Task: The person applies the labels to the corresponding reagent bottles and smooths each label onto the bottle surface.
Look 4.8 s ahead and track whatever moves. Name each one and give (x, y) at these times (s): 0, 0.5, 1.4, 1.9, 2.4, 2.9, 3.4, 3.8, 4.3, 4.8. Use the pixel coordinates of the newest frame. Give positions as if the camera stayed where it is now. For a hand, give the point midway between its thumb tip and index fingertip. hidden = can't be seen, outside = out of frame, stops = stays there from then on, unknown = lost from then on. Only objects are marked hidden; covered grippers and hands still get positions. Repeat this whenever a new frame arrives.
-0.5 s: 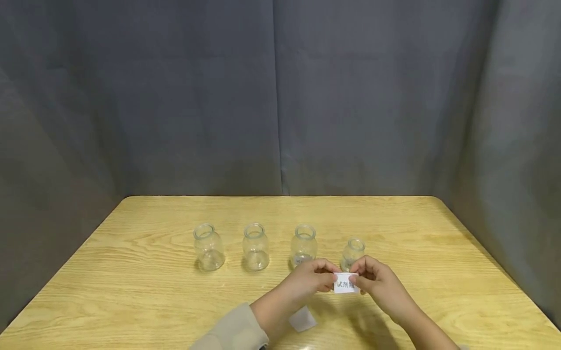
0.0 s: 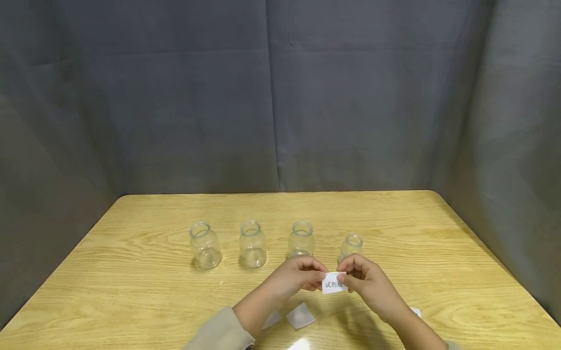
white printed label: (334, 283) (328, 282) (322, 285) (316, 276) (306, 279) (312, 282) (304, 289) (298, 283) (277, 290) (264, 282)
white label backing paper: hidden hidden hidden hidden hidden (306, 281) (293, 281) (283, 286) (256, 301) (229, 310)
left hand: (326, 269) (315, 269) (309, 275) (304, 269) (302, 271) (301, 271) (288, 271) (277, 277) (255, 288) (228, 295)
right hand: (335, 268) (324, 270) (317, 273) (319, 266) (305, 274) (307, 271) (304, 279) (298, 279) (278, 282) (264, 274)

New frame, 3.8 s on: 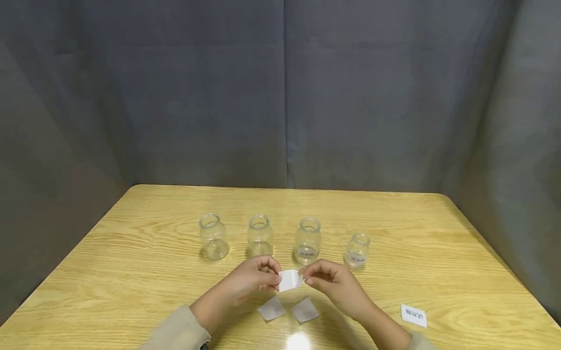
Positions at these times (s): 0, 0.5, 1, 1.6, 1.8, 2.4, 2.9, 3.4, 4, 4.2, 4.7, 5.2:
white printed label: (302, 278) (282, 285) (268, 275) (258, 272) (258, 270) (261, 264) (262, 257) (262, 252) stops
white label backing paper: (288, 280) (261, 293) (234, 301) stops
left hand: (283, 271) (261, 281) (234, 287) (244, 270) (251, 266) (258, 258) (258, 251) (256, 246) (254, 245) (253, 244) (252, 242) (254, 239)
right hand: (303, 274) (283, 276) (270, 267) (261, 263) (262, 261) (265, 256) (270, 251) (270, 247) (268, 245) (267, 245) (269, 241) (267, 235)

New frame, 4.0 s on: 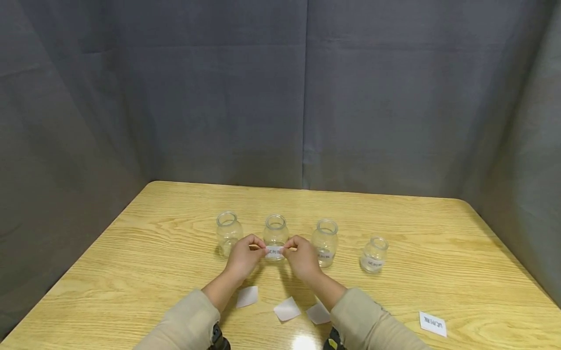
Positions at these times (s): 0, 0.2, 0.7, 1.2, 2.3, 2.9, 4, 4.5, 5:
left hand: (269, 245) (269, 243) (268, 242) (269, 239) (266, 239) (263, 246) (341, 283) (366, 293) (392, 302)
right hand: (283, 246) (282, 245) (285, 242) (282, 236) (281, 239) (281, 253) (356, 276) (409, 289) (433, 307)

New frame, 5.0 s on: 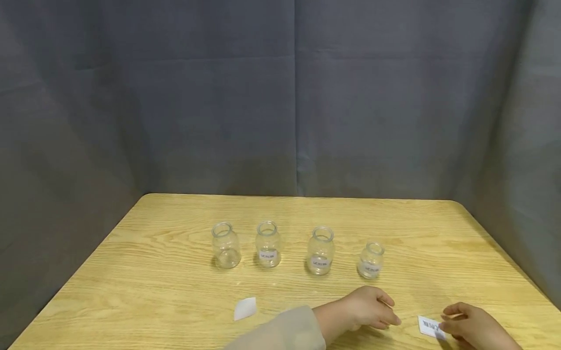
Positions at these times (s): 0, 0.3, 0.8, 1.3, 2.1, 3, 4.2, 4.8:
white printed label: (432, 328) (432, 327) (428, 329) (424, 332) (390, 276) (355, 276) (327, 270) (322, 278)
left hand: (390, 307) (399, 310) (405, 306) (405, 310) (376, 269) (344, 260) (316, 261) (311, 269)
right hand: (431, 310) (426, 312) (423, 319) (420, 317) (387, 267) (347, 261) (324, 259) (320, 264)

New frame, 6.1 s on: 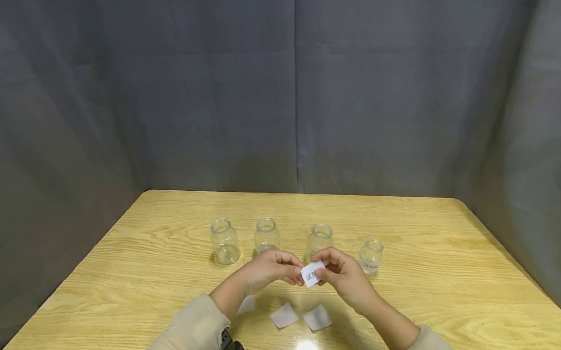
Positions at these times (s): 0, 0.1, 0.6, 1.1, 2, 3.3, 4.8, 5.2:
white printed label: (314, 273) (313, 271) (307, 266) (305, 274) (304, 278) (280, 284) (227, 281) (223, 280)
white label backing paper: hidden hidden hidden hidden (301, 278) (271, 283) (223, 304) (223, 304)
left hand: (303, 266) (302, 265) (298, 261) (303, 266) (298, 268) (274, 272) (215, 285) (223, 272)
right hand: (312, 261) (312, 260) (316, 261) (303, 269) (302, 267) (280, 278) (233, 269) (228, 267)

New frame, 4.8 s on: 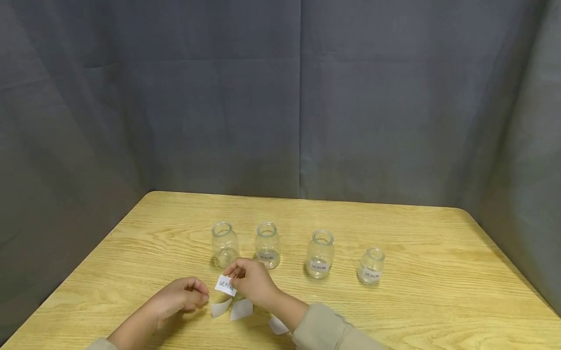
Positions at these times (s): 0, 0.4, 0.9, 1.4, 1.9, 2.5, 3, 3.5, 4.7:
white printed label: (226, 285) (222, 283) (223, 272) (224, 264) (224, 262) (222, 259) (220, 258) (215, 260) hidden
left hand: (214, 288) (223, 275) (225, 265) (222, 258) (221, 256) (219, 253) (216, 252) (216, 246) unknown
right hand: (232, 273) (227, 271) (232, 264) (235, 255) (235, 254) (234, 252) (232, 251) (229, 244) unknown

